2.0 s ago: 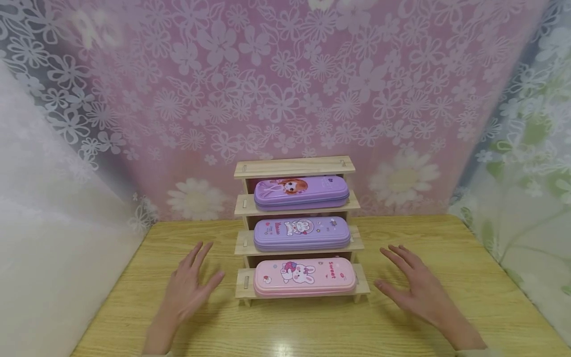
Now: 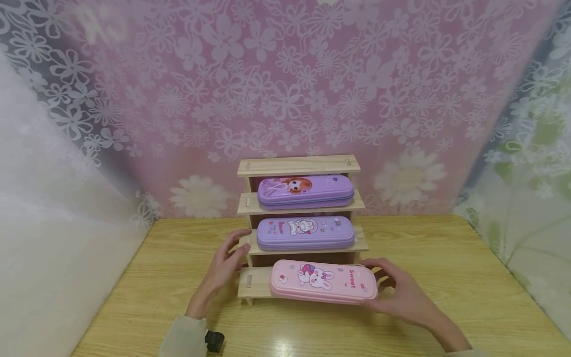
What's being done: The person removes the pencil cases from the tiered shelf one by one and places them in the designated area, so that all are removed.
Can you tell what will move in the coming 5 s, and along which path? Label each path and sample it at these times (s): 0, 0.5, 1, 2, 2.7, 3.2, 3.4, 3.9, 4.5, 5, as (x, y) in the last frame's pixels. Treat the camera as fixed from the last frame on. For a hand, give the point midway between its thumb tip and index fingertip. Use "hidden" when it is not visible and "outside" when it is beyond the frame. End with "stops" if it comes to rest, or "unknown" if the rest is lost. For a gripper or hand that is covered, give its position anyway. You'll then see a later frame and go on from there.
pink bunny pencil case: (324, 281) (339, 282) (354, 279) (411, 278) (436, 268) (424, 252) (415, 250) (400, 250) (394, 252) (391, 254)
right hand: (364, 282) (379, 284) (398, 280) (462, 277) (486, 274) (458, 268) (445, 268) (425, 271) (417, 278) (413, 279)

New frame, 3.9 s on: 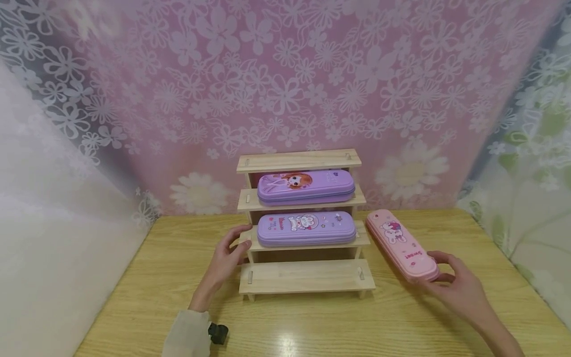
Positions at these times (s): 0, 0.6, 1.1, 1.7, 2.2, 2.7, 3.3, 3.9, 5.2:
lavender bunny pencil case: (307, 227) (307, 227) (307, 227) (307, 227) (307, 227) (307, 227) (307, 230) (311, 236) (360, 244)
right hand: (427, 267) (419, 274) (415, 274) (394, 247) (369, 236) (355, 228) (348, 233) (349, 242) (401, 260)

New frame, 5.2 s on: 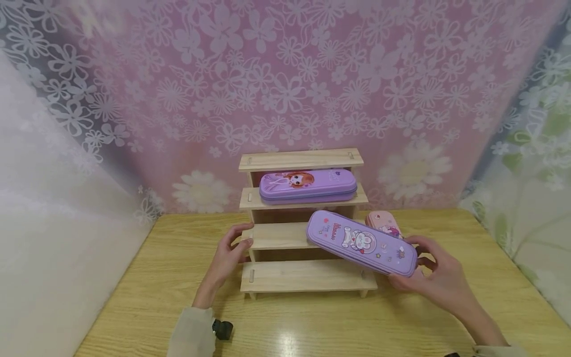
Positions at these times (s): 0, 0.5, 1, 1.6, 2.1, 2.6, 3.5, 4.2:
lavender bunny pencil case: (361, 243) (386, 245) (413, 246) (436, 237) (441, 234) (440, 242) (430, 246) (432, 244)
right hand: (403, 259) (428, 266) (455, 268) (471, 263) (472, 259) (471, 260) (461, 254) (400, 207)

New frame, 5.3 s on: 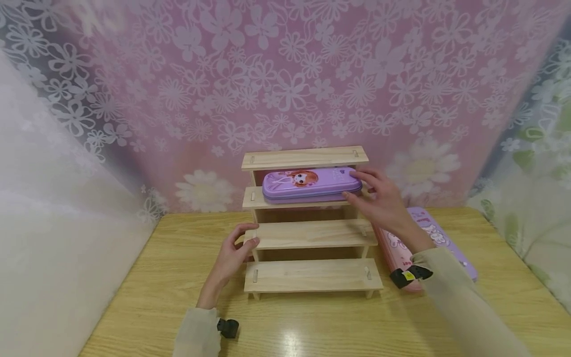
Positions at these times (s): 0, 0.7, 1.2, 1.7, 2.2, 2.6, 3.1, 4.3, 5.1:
purple cartoon girl pencil case: (312, 184) (316, 190) (319, 194) (329, 204) (358, 206) (389, 205) (428, 210) (482, 232) (476, 238)
right hand: (354, 185) (358, 197) (354, 203) (365, 218) (392, 226) (421, 230) (456, 240) (507, 258) (509, 254)

